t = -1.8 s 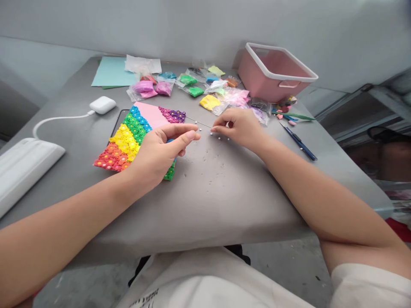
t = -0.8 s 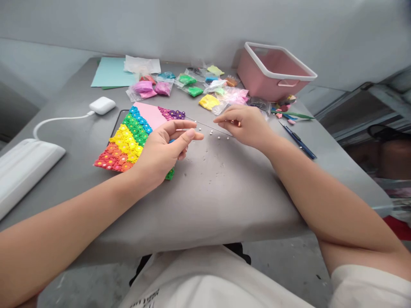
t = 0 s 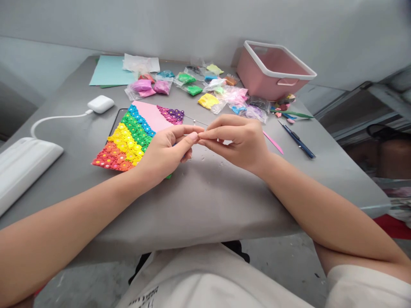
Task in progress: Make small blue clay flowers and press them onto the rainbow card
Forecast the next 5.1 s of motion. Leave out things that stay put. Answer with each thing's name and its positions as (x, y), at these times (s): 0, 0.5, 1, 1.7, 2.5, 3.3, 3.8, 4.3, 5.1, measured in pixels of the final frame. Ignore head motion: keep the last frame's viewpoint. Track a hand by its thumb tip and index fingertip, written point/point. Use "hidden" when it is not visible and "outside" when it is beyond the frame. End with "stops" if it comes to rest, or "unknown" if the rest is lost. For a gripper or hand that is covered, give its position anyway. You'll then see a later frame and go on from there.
blue clay lump: (168, 131) (167, 125) (166, 138) (166, 141) hidden hidden hidden hidden hidden
left hand: (202, 135)/(205, 135) (181, 126)/(182, 116) (176, 130)/(179, 120) (178, 119)/(184, 120) (212, 144)/(196, 131) (213, 146)/(184, 136) (206, 132)/(200, 140) (204, 135)/(198, 133) (198, 126)/(197, 130)
right hand: (199, 139)/(197, 142) (222, 127)/(226, 134) (223, 132)/(216, 134) (217, 137)/(215, 138) (203, 141)/(198, 141) (202, 145)/(202, 148) (226, 109)/(229, 121) (222, 121)/(225, 126) (216, 132)/(220, 136)

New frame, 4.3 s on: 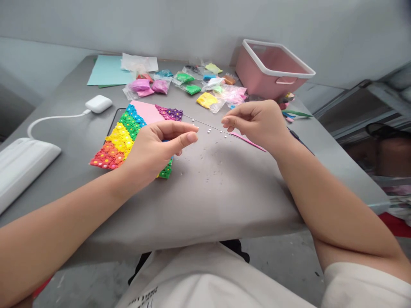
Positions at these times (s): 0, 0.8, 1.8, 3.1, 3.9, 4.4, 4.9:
left hand: (202, 135)/(196, 133) (196, 126)/(196, 130) (201, 134)/(194, 131) (178, 108)/(178, 119) (173, 96)/(167, 121) (203, 129)/(187, 136) (205, 131)/(188, 138)
right hand: (221, 120)/(224, 126) (215, 132)/(218, 135) (218, 129)/(213, 128) (215, 124)/(211, 123) (196, 119)/(194, 120) (198, 131)/(196, 137) (200, 133)/(196, 140)

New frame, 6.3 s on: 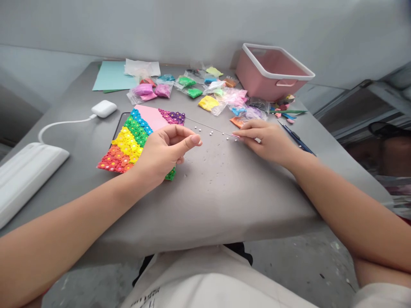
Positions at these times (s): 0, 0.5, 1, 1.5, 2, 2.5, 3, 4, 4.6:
blue clay lump: hidden hidden (173, 151) hidden hidden hidden hidden (177, 132) (173, 130)
left hand: (208, 136)/(194, 141) (209, 140)/(195, 143) (192, 120)/(191, 129) (192, 129)/(194, 128) (199, 131)/(192, 132) (198, 134)/(194, 132) (202, 131)/(184, 128) (188, 132)/(180, 128) (183, 125)/(185, 121)
right hand: (240, 137)/(231, 139) (200, 152)/(206, 145) (196, 114)/(209, 126) (205, 125)/(208, 128) (206, 125)/(208, 127) (209, 125)/(202, 127) (191, 133)/(185, 129) (212, 123)/(215, 127) (211, 126)/(203, 127)

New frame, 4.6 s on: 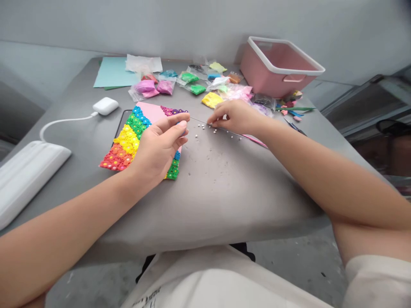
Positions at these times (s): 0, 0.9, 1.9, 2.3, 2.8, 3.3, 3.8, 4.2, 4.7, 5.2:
blue clay lump: (177, 127) (170, 124) (177, 140) (180, 145) (185, 152) hidden hidden hidden hidden (179, 138)
left hand: (186, 122)/(189, 118) (171, 96)/(179, 118) (207, 133)/(195, 130) (211, 137)/(191, 134) (206, 130)/(206, 133) (207, 135)/(202, 132) (208, 134)/(205, 132) (218, 146)/(211, 133) (214, 144)/(213, 137) (190, 145)/(196, 127)
right hand: (215, 124)/(207, 125) (198, 129)/(196, 132) (202, 134)/(188, 123) (201, 136)/(197, 140) (216, 133)/(221, 141) (211, 159)/(212, 161) (210, 168)/(208, 167) (210, 155)/(207, 149) (215, 139)/(213, 143) (213, 116)/(221, 124)

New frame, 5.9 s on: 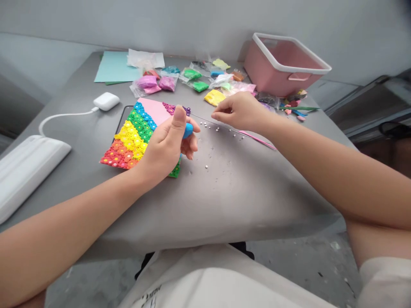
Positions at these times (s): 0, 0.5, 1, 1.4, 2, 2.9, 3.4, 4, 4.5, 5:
blue clay lump: (187, 130) (182, 121) (182, 118) (180, 118) (204, 134) (208, 150) (208, 149) (179, 138) (188, 164) hidden
left hand: (197, 104)/(198, 131) (195, 102)/(195, 116) (199, 113)/(193, 122) (191, 110)/(193, 116) (208, 128)/(205, 119) (231, 153)/(225, 145) (216, 138)/(222, 141) (187, 120)/(200, 120) (204, 165)/(203, 165) (203, 165)/(203, 166)
right hand: (211, 118)/(216, 121) (211, 125)/(209, 123) (218, 123)/(209, 124) (217, 123)/(209, 127) (207, 134)/(204, 127) (222, 154)/(216, 159) (229, 133)/(230, 143) (216, 150)/(221, 152) (216, 158)/(217, 161) (216, 161)/(210, 162)

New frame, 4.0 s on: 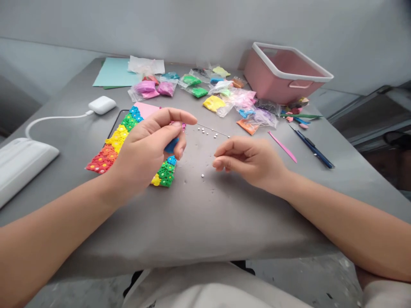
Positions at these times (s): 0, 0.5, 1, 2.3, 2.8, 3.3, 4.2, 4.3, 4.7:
blue clay lump: (171, 145) (181, 173) hidden (185, 173) (189, 151) (212, 171) (210, 175) (209, 174) (200, 165)
tiny clay flower with white center: (202, 175) (203, 175) hidden (205, 175) (205, 167) hidden hidden hidden (210, 152)
left hand: (181, 126)/(195, 126) (199, 175)/(198, 174) (199, 174)/(198, 176) (198, 171)/(204, 168) (199, 159)/(200, 147) (221, 166)/(217, 151) (228, 167)/(211, 152) (227, 167)/(211, 150) (216, 154)/(208, 146)
right hand: (212, 159)/(217, 160) (212, 167)/(213, 170) (212, 170)/(207, 170) (207, 173)/(205, 175) (217, 160)/(203, 168) (215, 171)/(210, 168) (219, 166)/(212, 169) (220, 165)/(215, 169) (232, 136)/(226, 145)

